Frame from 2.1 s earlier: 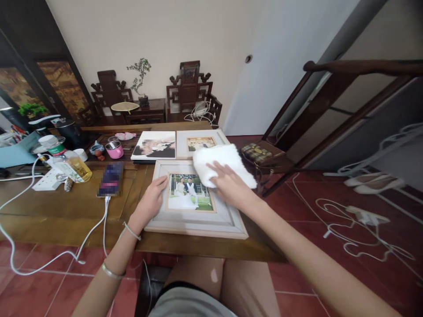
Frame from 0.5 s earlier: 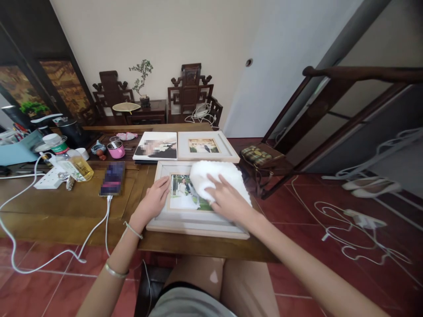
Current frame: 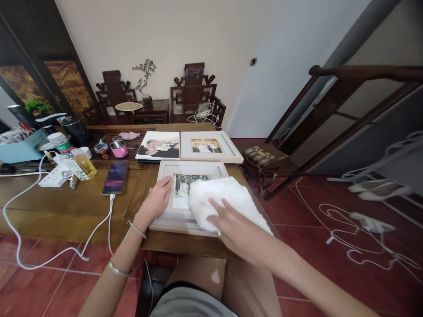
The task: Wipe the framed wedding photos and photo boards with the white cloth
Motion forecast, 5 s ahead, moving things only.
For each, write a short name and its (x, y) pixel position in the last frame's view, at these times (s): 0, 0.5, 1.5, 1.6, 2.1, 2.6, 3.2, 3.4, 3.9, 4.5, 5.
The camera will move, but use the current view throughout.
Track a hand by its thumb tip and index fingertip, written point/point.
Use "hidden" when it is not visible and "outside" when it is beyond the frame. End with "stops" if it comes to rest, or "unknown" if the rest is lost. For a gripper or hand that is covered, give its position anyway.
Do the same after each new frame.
white fluffy cloth: (225, 203) (217, 174) (214, 179) (216, 187) (221, 185) (208, 199) (207, 176) (194, 195) (261, 216) (188, 167) (230, 168)
left hand: (171, 189)/(176, 181) (172, 189)/(177, 180) (171, 189)/(177, 180) (171, 189)/(176, 180) (171, 189)/(176, 180) (170, 189)/(176, 180) (172, 187)/(176, 178) (169, 183)/(172, 173) (173, 190)/(176, 180) (173, 190)/(177, 188) (173, 190)/(177, 181)
right hand: (222, 229)/(206, 223) (212, 189)/(201, 184) (215, 196)/(200, 198) (217, 210)/(198, 210) (227, 204)/(205, 200) (209, 225)/(189, 219) (201, 193)/(185, 188) (186, 221)/(172, 213) (253, 235)/(232, 237) (184, 182)/(170, 178) (231, 182)/(216, 183)

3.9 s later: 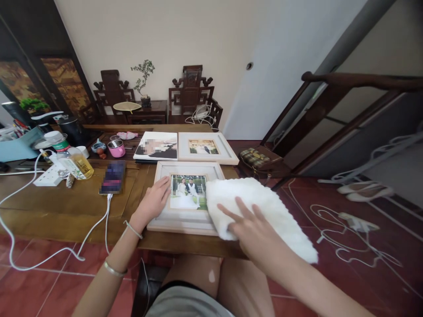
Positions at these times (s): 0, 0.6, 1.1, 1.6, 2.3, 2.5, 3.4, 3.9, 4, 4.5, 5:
white fluffy cloth: (254, 215) (185, 168) (226, 169) (249, 220) (248, 213) (241, 210) (218, 219) (215, 181) (217, 190) (215, 187) (215, 200)
right hand: (247, 233)/(227, 236) (181, 182)/(168, 178) (226, 183)/(212, 183) (247, 242)/(224, 236) (238, 232)/(223, 227) (241, 232)/(222, 227) (219, 245)/(197, 237) (211, 199)/(197, 194) (216, 211)/(199, 207) (213, 206)/(197, 201) (214, 221)/(197, 216)

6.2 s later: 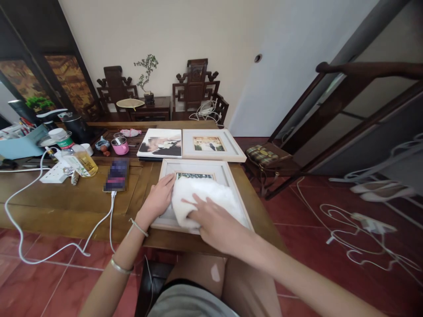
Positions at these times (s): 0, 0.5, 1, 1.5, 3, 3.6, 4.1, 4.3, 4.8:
white fluffy cloth: (208, 203) (196, 182) (247, 209) (210, 205) (253, 192) (206, 165) (217, 166) (190, 162) (215, 166)
right hand: (207, 224)/(187, 217) (186, 203)/(176, 199) (245, 235)/(226, 237) (205, 231)/(191, 232) (245, 212)/(233, 213) (197, 178)/(189, 176) (209, 177)/(200, 175) (181, 173)/(173, 172) (207, 177)/(197, 175)

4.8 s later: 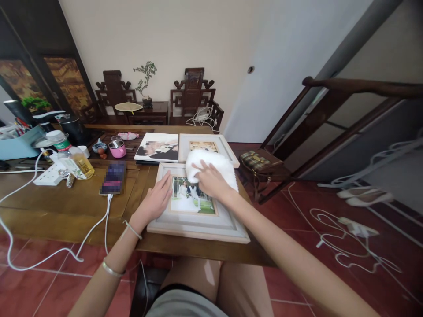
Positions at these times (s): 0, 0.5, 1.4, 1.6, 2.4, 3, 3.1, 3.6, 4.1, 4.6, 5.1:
white fluffy cloth: (211, 170) (193, 196) (236, 209) (224, 157) (226, 166) (238, 194) (240, 171) (239, 206) (226, 174) (256, 233) (209, 223)
left hand: (173, 190)/(175, 176) (171, 187)/(170, 170) (175, 195)/(178, 184) (175, 195)/(177, 186) (173, 193)/(176, 182) stops
right hand: (203, 181)/(193, 178) (181, 219)/(172, 217) (250, 237)/(229, 236) (236, 186)/(217, 183) (227, 178)/(217, 183) (249, 215)/(231, 216) (239, 191)/(225, 191) (244, 229)/(228, 226) (227, 191)/(214, 186) (252, 257)/(234, 254) (190, 243)/(188, 245)

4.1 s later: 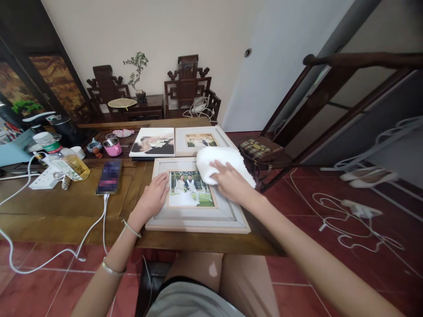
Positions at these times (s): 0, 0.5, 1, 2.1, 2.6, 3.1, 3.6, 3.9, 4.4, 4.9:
white fluffy cloth: (223, 166) (254, 224) (206, 217) (230, 163) (182, 162) (226, 169) (232, 187) (214, 167) (223, 207) (215, 184)
right hand: (224, 183)/(211, 179) (250, 248)/(233, 246) (187, 239)/(186, 241) (244, 185)/(226, 185) (184, 175)/(175, 176) (232, 185)/(217, 186) (251, 203)/(233, 202) (215, 184)/(205, 183) (223, 234)/(205, 226) (215, 206)/(198, 204)

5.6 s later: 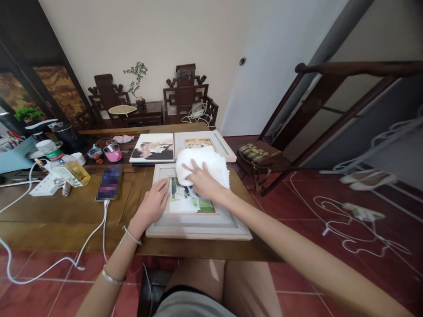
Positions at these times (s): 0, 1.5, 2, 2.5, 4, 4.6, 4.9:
white fluffy cloth: (202, 167) (206, 178) (188, 197) (250, 216) (221, 173) (227, 194) (225, 149)
left hand: (169, 193)/(172, 181) (169, 191)/(172, 179) (162, 185)/(165, 175) (168, 191)/(171, 181) (168, 193)/(171, 184) stops
right hand: (201, 185)/(184, 183) (198, 194)/(187, 191) (174, 227)/(164, 216) (235, 243)/(218, 240) (218, 189)/(209, 186) (233, 213)/(215, 209) (225, 169)/(214, 166)

